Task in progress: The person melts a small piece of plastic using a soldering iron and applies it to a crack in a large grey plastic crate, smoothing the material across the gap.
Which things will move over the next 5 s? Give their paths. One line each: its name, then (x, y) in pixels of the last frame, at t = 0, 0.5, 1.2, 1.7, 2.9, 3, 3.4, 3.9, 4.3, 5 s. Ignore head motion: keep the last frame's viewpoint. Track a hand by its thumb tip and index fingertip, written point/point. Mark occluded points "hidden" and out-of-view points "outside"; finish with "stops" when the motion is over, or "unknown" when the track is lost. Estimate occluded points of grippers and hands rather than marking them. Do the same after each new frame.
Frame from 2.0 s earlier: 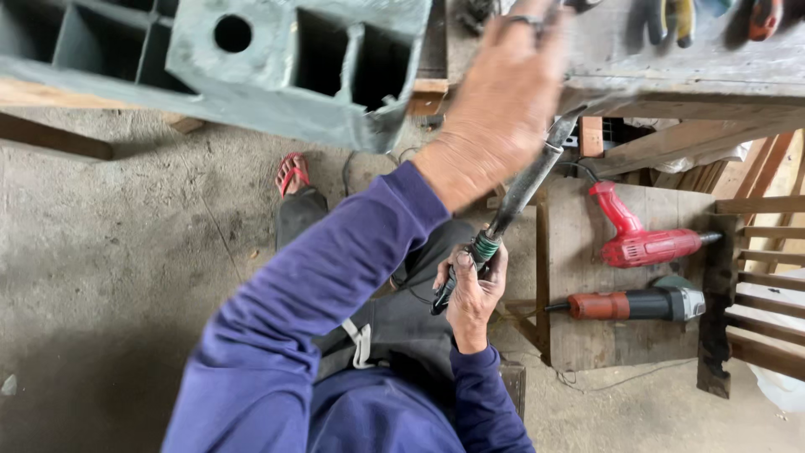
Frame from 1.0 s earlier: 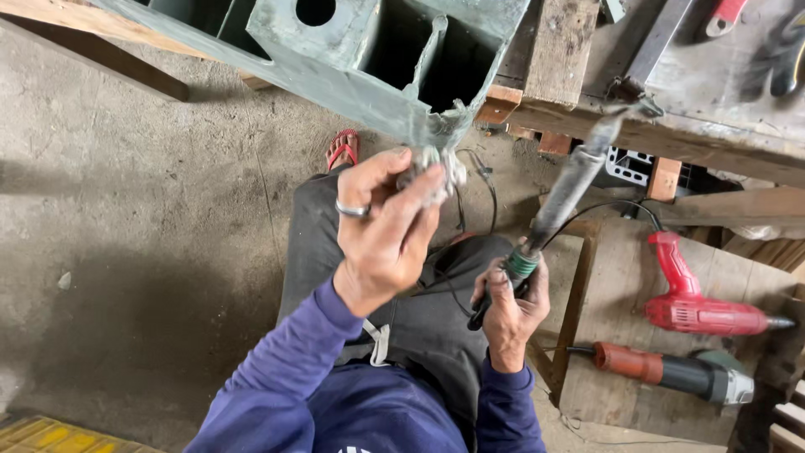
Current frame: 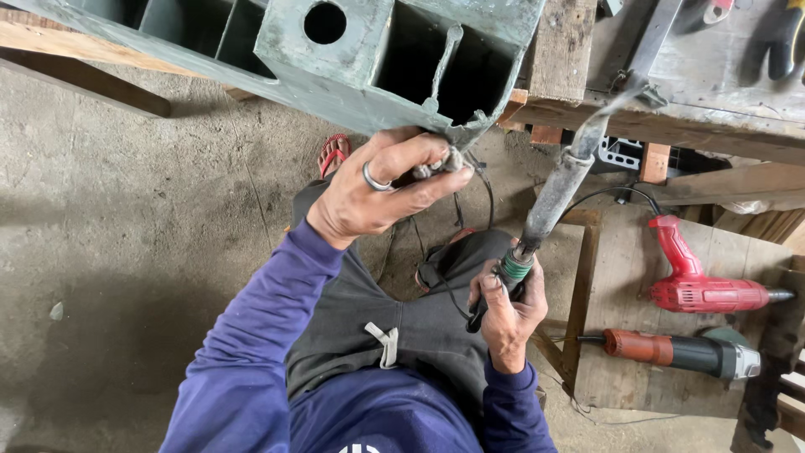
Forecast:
soldering iron with green handle: (541, 220) (531, 227) (468, 227) (465, 258) (436, 240) (439, 236) (442, 231) (443, 223) stops
small crumpled grey rag: (440, 161) (456, 153) (414, 121) hidden (405, 70) (404, 68) (407, 73) stops
left hand: (446, 176)/(472, 170) (443, 162)/(472, 145) (408, 138)/(445, 106) (408, 77)/(435, 84) (453, 112)/(452, 90) (453, 110)/(452, 90) (451, 113)/(452, 92) (451, 117)/(452, 97) stops
right hand: (488, 275)/(514, 242) (479, 285)/(505, 250) (460, 283)/(476, 247) (436, 320)/(450, 277) (422, 291)/(430, 269) (423, 287)/(430, 265) (428, 282)/(433, 260) (435, 272)/(438, 253) (430, 271)/(437, 256) (439, 267)/(446, 253)

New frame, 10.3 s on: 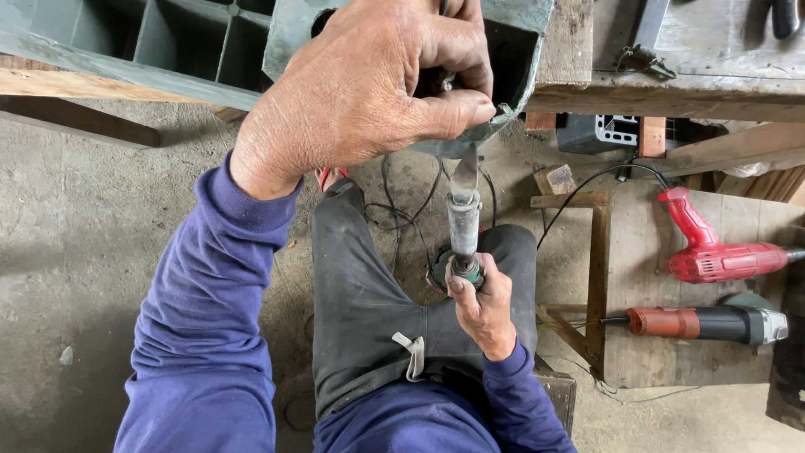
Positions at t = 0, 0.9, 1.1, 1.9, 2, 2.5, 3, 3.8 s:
soldering iron with green handle: (464, 232) (461, 220) (461, 220) (464, 221) (465, 222) (469, 227) (468, 224) (514, 210)
small crumpled grey rag: (438, 81) (438, 86) (439, 86) (445, 88) (445, 87) (440, 81) (443, 84) (353, 97)
left hand: (482, 120)/(475, 99) (481, 120)/(476, 104) (482, 118)/(477, 102) (487, 117)/(479, 102) (488, 118)/(479, 102) (485, 114)/(475, 95) (485, 116)/(477, 96) (320, 110)/(338, 72)
right hand: (452, 273)/(457, 268) (452, 261)/(456, 253) (451, 260)/(456, 253) (454, 263)/(454, 258) (455, 265)/(453, 258) (463, 270)/(472, 259) (465, 262)/(468, 251) (524, 251)/(546, 238)

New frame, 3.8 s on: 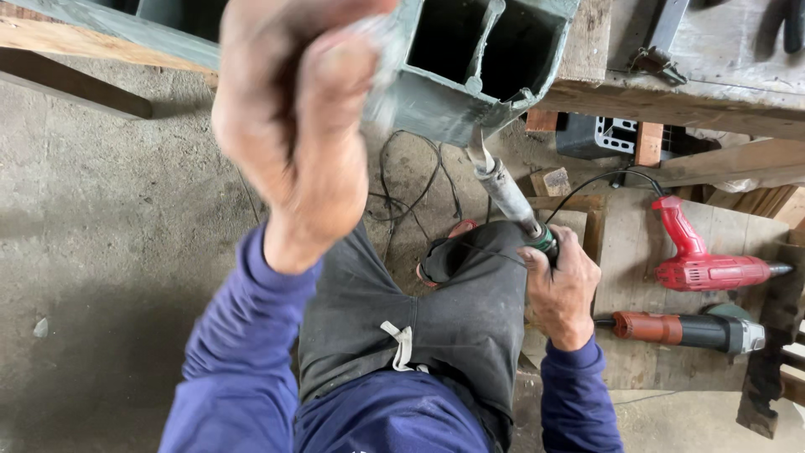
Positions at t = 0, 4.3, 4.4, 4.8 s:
soldering iron with green handle: (516, 205) (475, 231) (474, 225) (476, 221)
small crumpled grey rag: (381, 63) hidden hidden outside
right hand: (522, 247)/(545, 235) (473, 297)/(439, 274) (466, 287)/(440, 258) (462, 279)/(457, 253)

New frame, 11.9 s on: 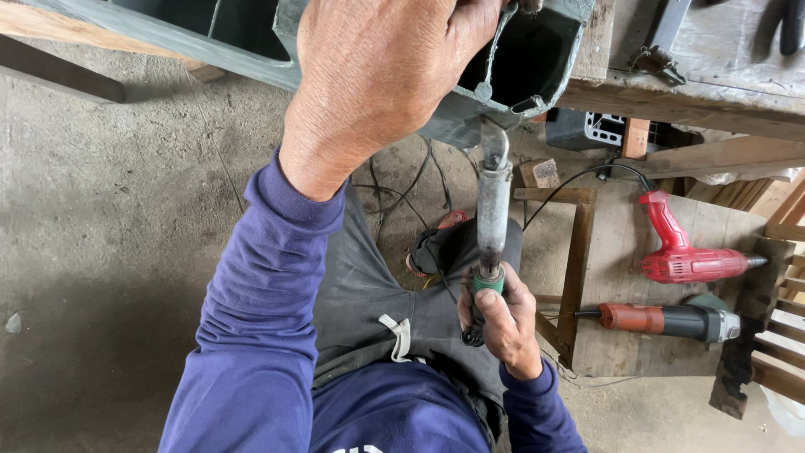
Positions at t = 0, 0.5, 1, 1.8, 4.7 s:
soldering iron with green handle: (492, 233) (485, 231) (485, 231) (488, 228) (554, 211)
right hand: (484, 291)/(470, 277) (476, 288)/(465, 274) (475, 288)/(461, 269) (488, 287)/(458, 265) (577, 256)/(565, 233)

